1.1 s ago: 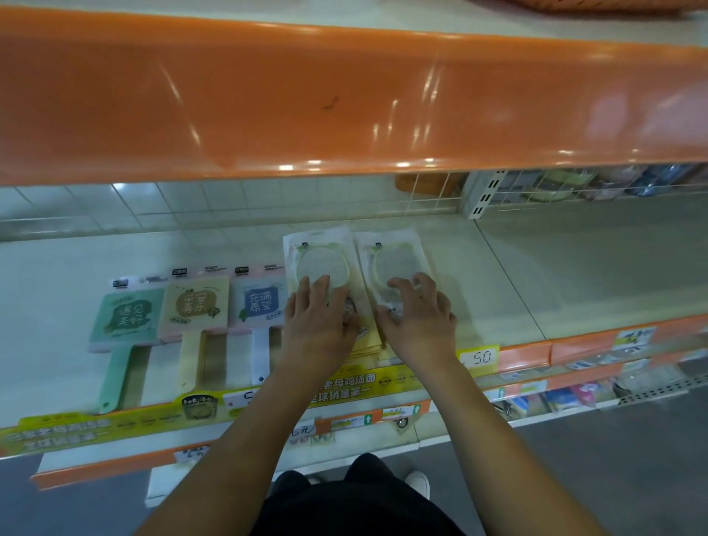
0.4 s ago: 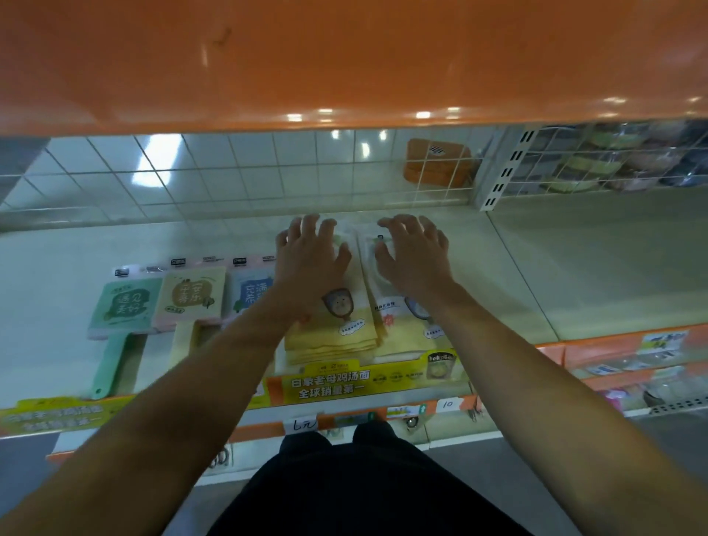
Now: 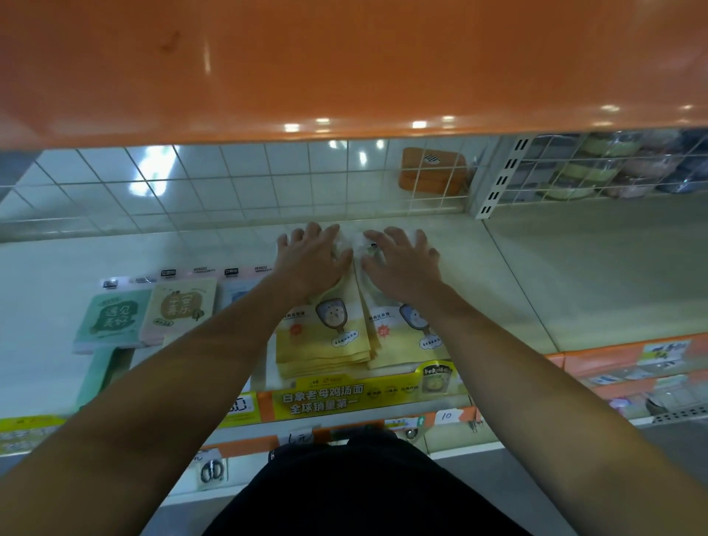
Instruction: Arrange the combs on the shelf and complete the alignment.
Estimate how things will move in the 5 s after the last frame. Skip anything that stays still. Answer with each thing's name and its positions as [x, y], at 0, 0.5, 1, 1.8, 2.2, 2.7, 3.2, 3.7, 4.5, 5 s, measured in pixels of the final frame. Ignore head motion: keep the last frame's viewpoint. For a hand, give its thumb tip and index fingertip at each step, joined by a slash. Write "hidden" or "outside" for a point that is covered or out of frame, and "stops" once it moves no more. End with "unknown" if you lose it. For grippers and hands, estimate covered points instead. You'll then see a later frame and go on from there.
left hand: [350, 250]/[335, 226] [347, 254]/[337, 232] [382, 361]/[362, 301] [364, 309]/[349, 267] [352, 257]/[343, 234] [348, 251]/[343, 228] [364, 321]/[355, 283] [367, 326]/[357, 286] [301, 335]/[283, 294] [155, 364]/[162, 329]
right hand: [363, 255]/[367, 233] [364, 258]/[369, 233] [392, 300]/[405, 264] [396, 265]/[399, 251] [357, 254]/[356, 231] [360, 249]/[359, 228] [375, 305]/[376, 279] [379, 303]/[386, 271] [308, 316]/[316, 278] [210, 343]/[208, 322]

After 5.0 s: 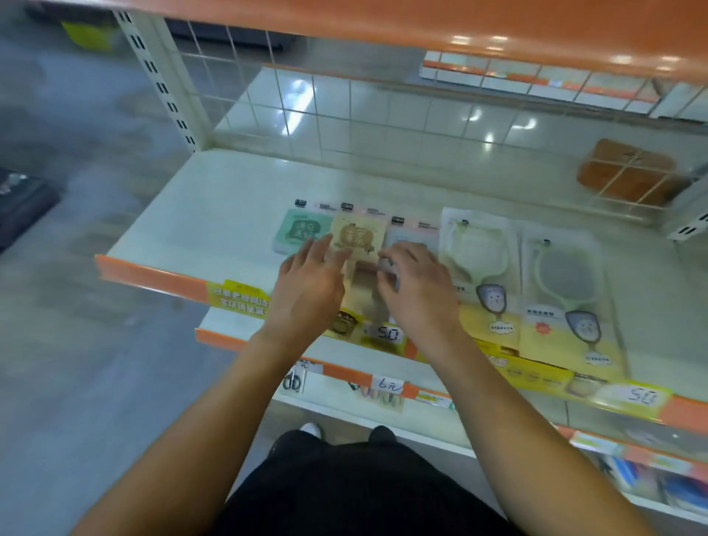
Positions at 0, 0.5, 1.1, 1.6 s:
left hand: [335, 278]/[345, 252] [316, 253]/[327, 225] [317, 253]/[328, 224] [319, 252]/[333, 236]
right hand: [383, 276]/[383, 257] [376, 279]/[382, 251] [377, 273]/[384, 250] [362, 264]/[382, 247]

